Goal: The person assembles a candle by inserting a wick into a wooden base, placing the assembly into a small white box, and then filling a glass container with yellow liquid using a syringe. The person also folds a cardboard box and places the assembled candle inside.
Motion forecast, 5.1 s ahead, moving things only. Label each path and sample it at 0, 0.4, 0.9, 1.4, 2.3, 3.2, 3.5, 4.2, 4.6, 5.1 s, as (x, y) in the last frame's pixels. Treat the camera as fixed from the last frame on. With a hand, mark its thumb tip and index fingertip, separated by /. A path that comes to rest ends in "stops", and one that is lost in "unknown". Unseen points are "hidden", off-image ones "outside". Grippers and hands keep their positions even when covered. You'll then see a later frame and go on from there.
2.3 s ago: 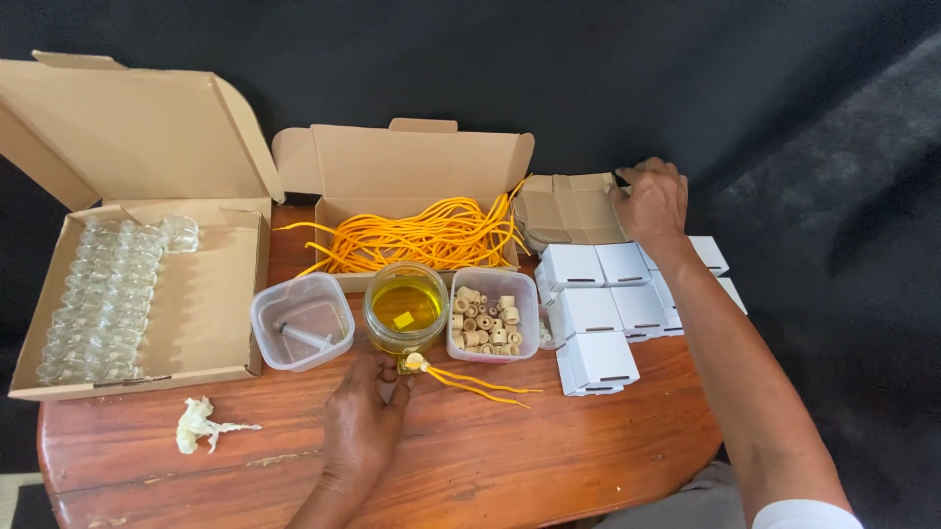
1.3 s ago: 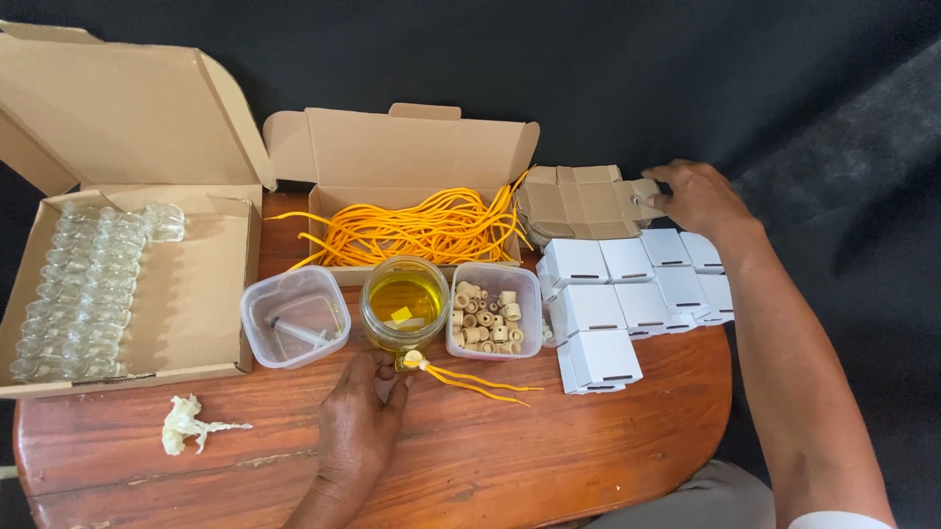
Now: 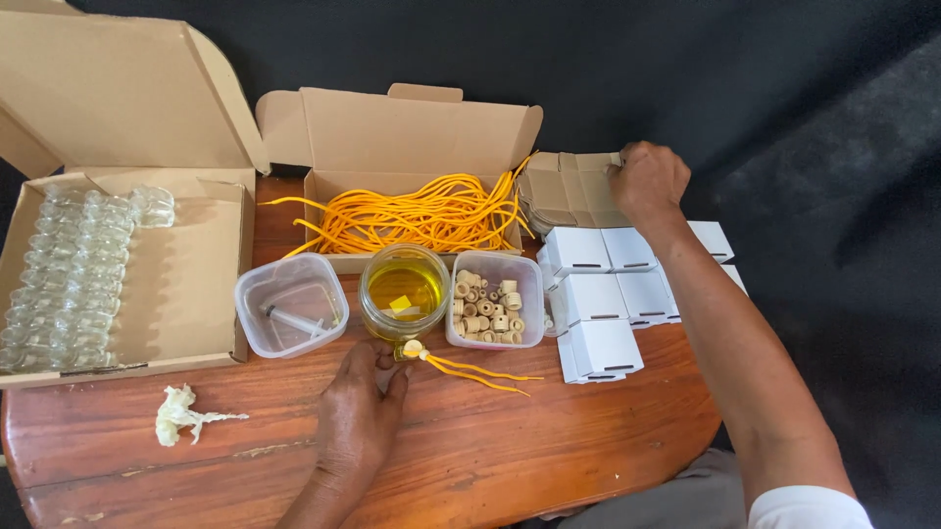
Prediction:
small white and brown folding cardboard box: (579, 188) (579, 188) (579, 188) (616, 168) (668, 257) (401, 496) (408, 502) (417, 466) (414, 466) (410, 464)
left hand: (405, 373)/(384, 356) (406, 372)/(384, 354) (405, 373)/(386, 354) (398, 384)/(388, 351) (423, 420)/(399, 392) outside (411, 513)/(403, 463) (403, 482)/(382, 418) (403, 482)/(386, 419) (406, 474)/(404, 405)
right hand: (619, 169)/(626, 170) (621, 169)/(628, 175) (630, 165)/(615, 158) (681, 137)/(678, 127) (806, 204)/(790, 212) (420, 527)/(390, 484) outside/(383, 510) outside/(453, 477) (427, 512)/(428, 431) outside/(411, 426)

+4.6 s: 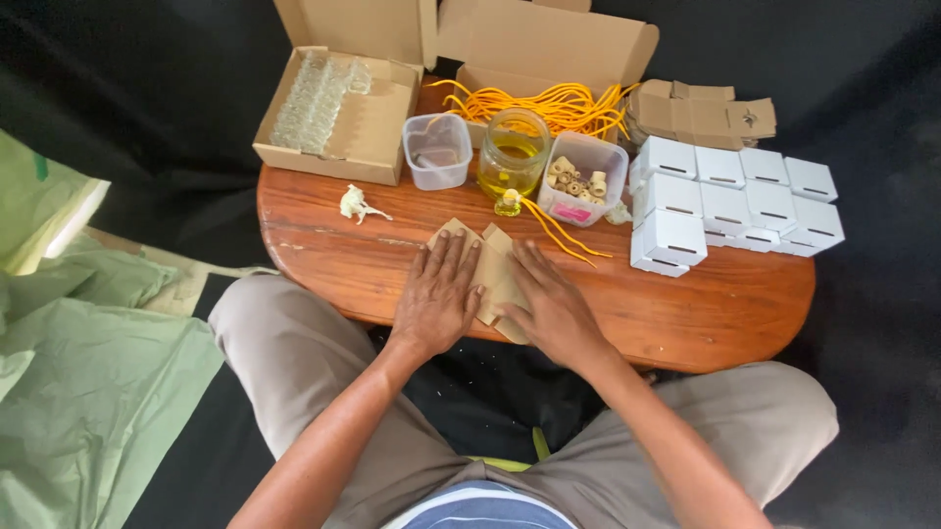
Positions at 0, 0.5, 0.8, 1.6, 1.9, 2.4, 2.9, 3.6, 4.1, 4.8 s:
small white and brown folding cardboard box: (493, 279) (489, 281) (498, 279) (507, 285) (518, 283) (511, 285) (508, 317) (523, 282) (510, 296) (501, 286)
left hand: (482, 288)/(479, 245) (484, 292)/(493, 243) (484, 290)/(486, 241) (462, 277)/(463, 242) (505, 297)/(507, 255) (499, 304)/(500, 259) (466, 345)/(499, 310) (482, 279)/(459, 238) (482, 277)/(461, 255) (472, 267)/(472, 242)
right hand: (496, 308)/(508, 257) (484, 350)/(496, 252) (511, 390)/(525, 289) (539, 299)/(545, 296) (562, 294)/(601, 257) (507, 374)/(529, 278) (553, 381)/(575, 320) (527, 310)/(542, 319) (534, 289)/(537, 270) (524, 272)/(523, 243)

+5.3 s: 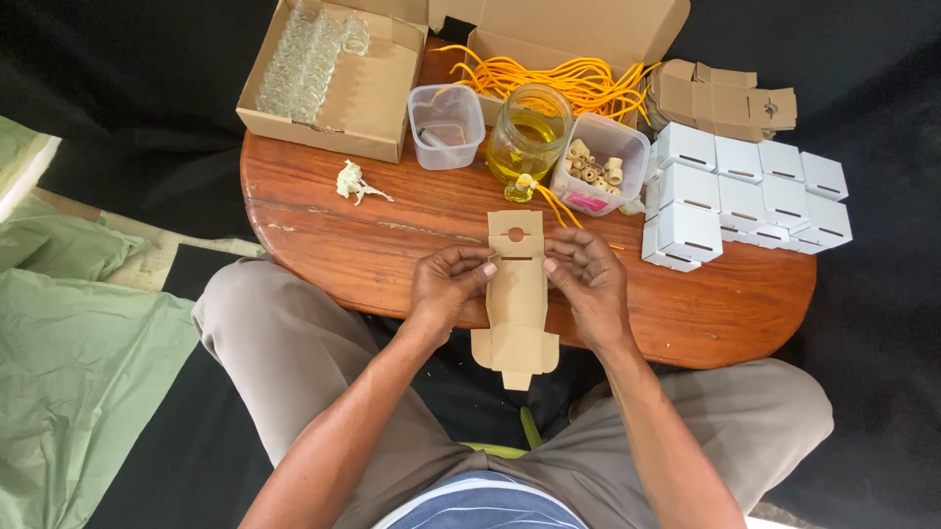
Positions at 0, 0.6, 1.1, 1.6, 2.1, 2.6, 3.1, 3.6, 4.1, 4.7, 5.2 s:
small white and brown folding cardboard box: (516, 298) (517, 314) (519, 317) (528, 317) (528, 314) (522, 291) (521, 280) (524, 279) (530, 280) (514, 280) (525, 272)
small bottle of yellow liquid with wooden cap and orange cord: (519, 188) (519, 188) (519, 188) (519, 188) (519, 188) (519, 188) (519, 188) (515, 192) (535, 237) (505, 266) (499, 266)
left hand: (497, 265)/(492, 248) (494, 268)/(491, 248) (493, 268)/(493, 250) (504, 275)/(499, 255) (509, 284)/(501, 267) (501, 274)/(503, 257) (484, 270)/(497, 240) (487, 269)/(493, 237) (485, 264)/(490, 239) (487, 248)/(494, 235) (490, 255)/(489, 236)
right hand: (549, 259)/(561, 229) (552, 263)/(537, 250) (540, 267)/(536, 257) (566, 269)/(565, 237) (524, 288)/(541, 235) (511, 285)/(527, 235) (514, 285)/(530, 221) (518, 198)/(525, 191) (547, 235)/(551, 215) (514, 251)/(506, 242) (555, 263)/(543, 246)

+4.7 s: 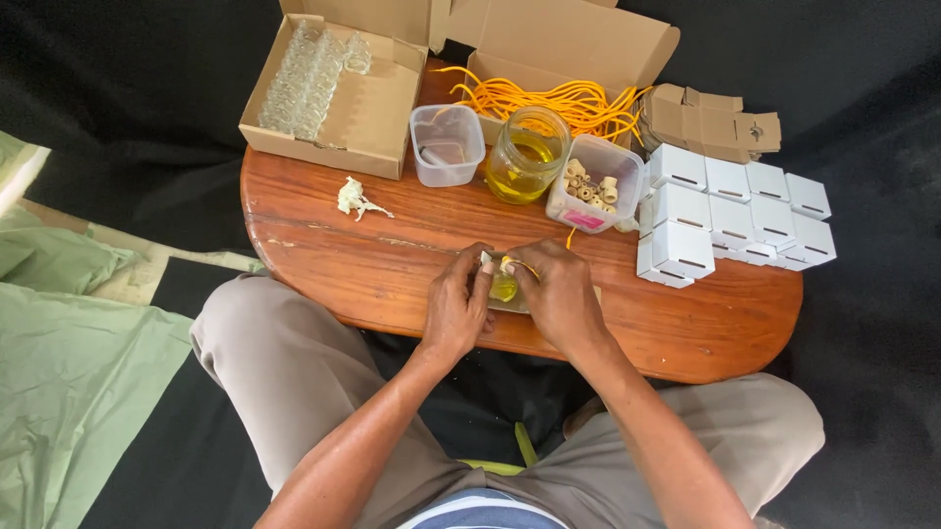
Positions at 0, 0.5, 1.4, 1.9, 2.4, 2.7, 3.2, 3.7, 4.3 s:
small white and brown folding cardboard box: (513, 295) (523, 288) (521, 282) (520, 290) (513, 287) (515, 290) (521, 268) (517, 268) (507, 270)
left hand: (487, 265)/(493, 251) (490, 271)/(488, 253) (492, 267)/(487, 250) (492, 268)/(489, 249) (498, 271)/(488, 246) (502, 275)/(492, 247) (483, 261)/(473, 244) stops
right hand: (513, 267)/(505, 258) (554, 279)/(542, 262) (510, 288)/(491, 289) (523, 270)/(514, 267) (506, 270)/(499, 268) (516, 264)/(511, 261) (544, 285)/(545, 267) (521, 277)/(538, 228) (521, 278)/(497, 243)

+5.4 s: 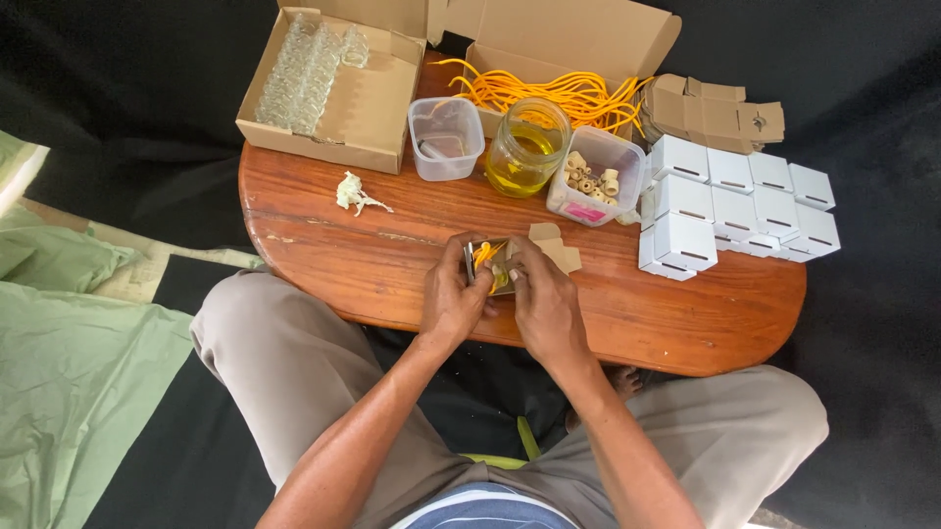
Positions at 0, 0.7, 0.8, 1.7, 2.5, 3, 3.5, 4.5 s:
small white and brown folding cardboard box: (501, 264) (525, 262) (525, 262) (520, 281) (515, 281) (510, 280) (531, 268) (545, 258)
small bottle of yellow liquid with wooden cap and orange cord: (494, 272) (498, 269) (499, 271) (503, 280) (504, 280) (515, 283) hidden hidden
left hand: (485, 266)/(484, 240) (485, 257)/(482, 237) (490, 260)/(487, 237) (498, 278)/(501, 256) (501, 279)/(506, 254) (510, 273)/(506, 244) (532, 255)/(542, 226) (567, 279)/(560, 240)
right hand: (519, 271)/(510, 237) (572, 260)/(599, 214) (556, 300)/(585, 232) (518, 321)/(536, 244) (514, 322)/(528, 247) (510, 318)/(523, 250) (520, 305)/(551, 226) (541, 287)/(562, 239)

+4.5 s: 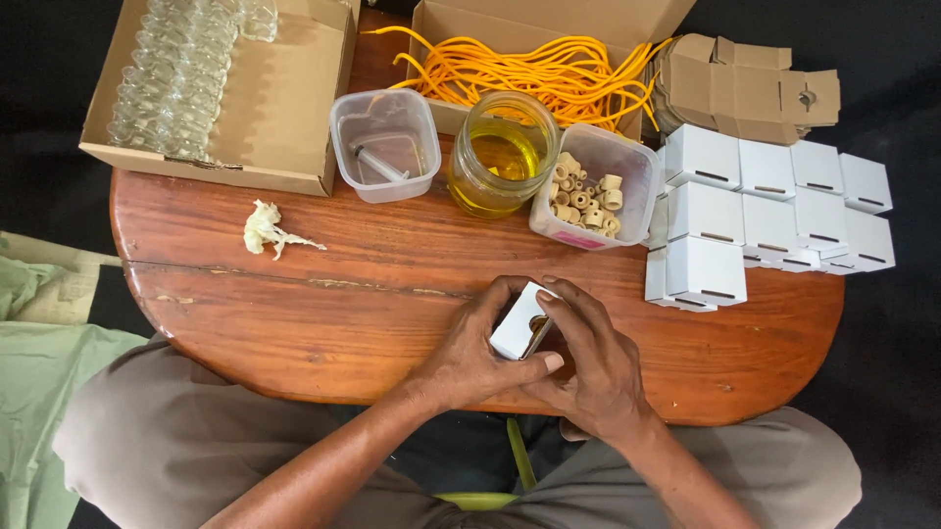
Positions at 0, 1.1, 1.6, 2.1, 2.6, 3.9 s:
left hand: (553, 356)/(544, 293) (551, 395)/(547, 302) (547, 384)/(540, 303) (551, 392)/(539, 301) (541, 362)/(543, 298) (545, 352)/(553, 299)
right hand: (519, 357)/(546, 299) (527, 381)/(543, 300) (515, 374)/(540, 303) (514, 375)/(530, 307) (509, 368)/(528, 297) (556, 343)/(549, 286)

